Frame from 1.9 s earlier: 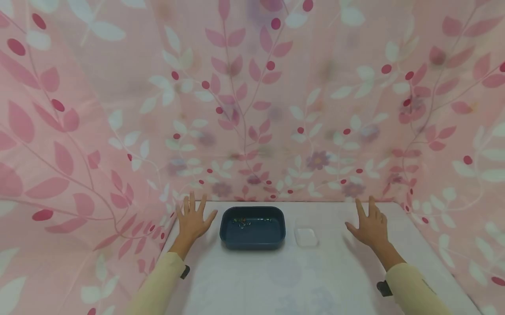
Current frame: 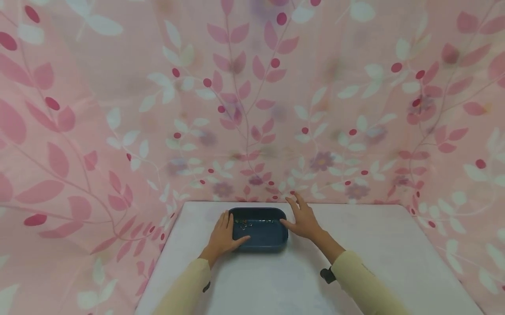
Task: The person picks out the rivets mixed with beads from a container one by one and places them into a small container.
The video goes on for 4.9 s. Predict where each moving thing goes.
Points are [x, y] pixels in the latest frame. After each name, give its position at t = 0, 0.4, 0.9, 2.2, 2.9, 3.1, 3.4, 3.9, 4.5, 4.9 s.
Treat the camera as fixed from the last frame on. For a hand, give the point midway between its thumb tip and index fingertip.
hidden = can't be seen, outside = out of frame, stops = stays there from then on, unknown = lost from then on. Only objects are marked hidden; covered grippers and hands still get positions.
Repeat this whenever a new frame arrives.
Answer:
right hand: [282, 212] [276, 213] [273, 214] [252, 219] [251, 221] [250, 221] [249, 220] [245, 221] [245, 225] [247, 226]

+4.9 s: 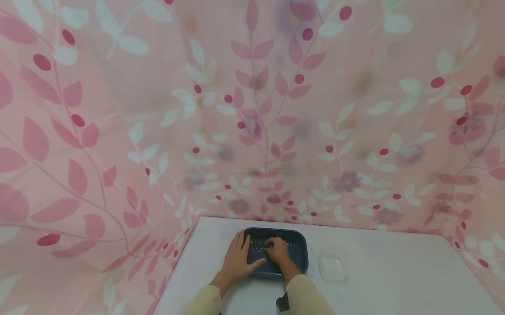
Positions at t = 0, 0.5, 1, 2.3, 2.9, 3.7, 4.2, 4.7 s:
small metal rivet: hidden [267, 246] [267, 245] [264, 245] [266, 239] [282, 229] [292, 224] [306, 224]
right hand: [263, 248] [264, 248] [266, 246] [263, 245] [265, 238] [281, 226] [291, 224] [304, 224]

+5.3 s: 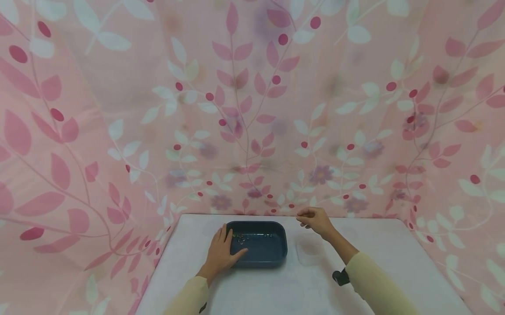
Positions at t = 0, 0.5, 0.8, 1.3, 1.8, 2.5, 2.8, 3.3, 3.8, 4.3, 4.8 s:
small metal rivet: [297, 218] [301, 223] [304, 227] [310, 236] [312, 237] [314, 235] [314, 235] [316, 237] stops
right hand: [296, 218] [301, 222] [304, 227] [310, 236] [312, 237] [314, 236] [314, 236] [315, 237] stops

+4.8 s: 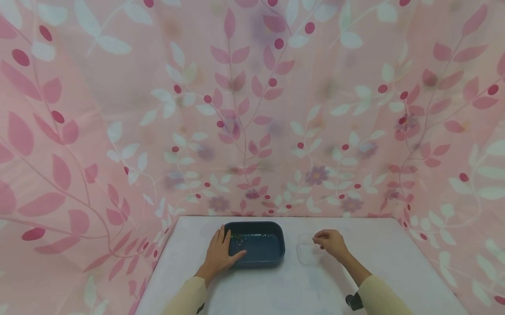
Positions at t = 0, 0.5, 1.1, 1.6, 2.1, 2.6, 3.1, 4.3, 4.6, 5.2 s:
right hand: [313, 240] [313, 240] [314, 241] [315, 242] [314, 242] [314, 241] [314, 241] [305, 223] [296, 224] [285, 225]

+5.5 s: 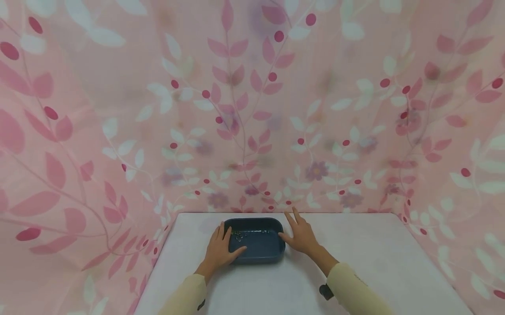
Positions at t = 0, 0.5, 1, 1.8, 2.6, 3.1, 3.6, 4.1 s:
right hand: [281, 224] [276, 226] [266, 225] [251, 227] [245, 232] [243, 234] stops

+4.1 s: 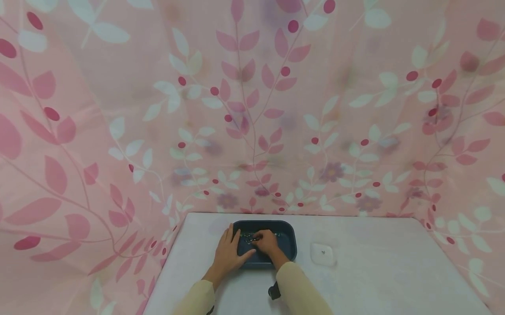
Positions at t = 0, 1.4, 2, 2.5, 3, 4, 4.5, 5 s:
small metal rivet: [255, 240] [257, 240] [261, 234] [262, 232] [269, 230] [277, 228] [294, 226] [317, 226]
right hand: [251, 241] [257, 242] [260, 236] [261, 234] [267, 233] [276, 230] [292, 227] [316, 226]

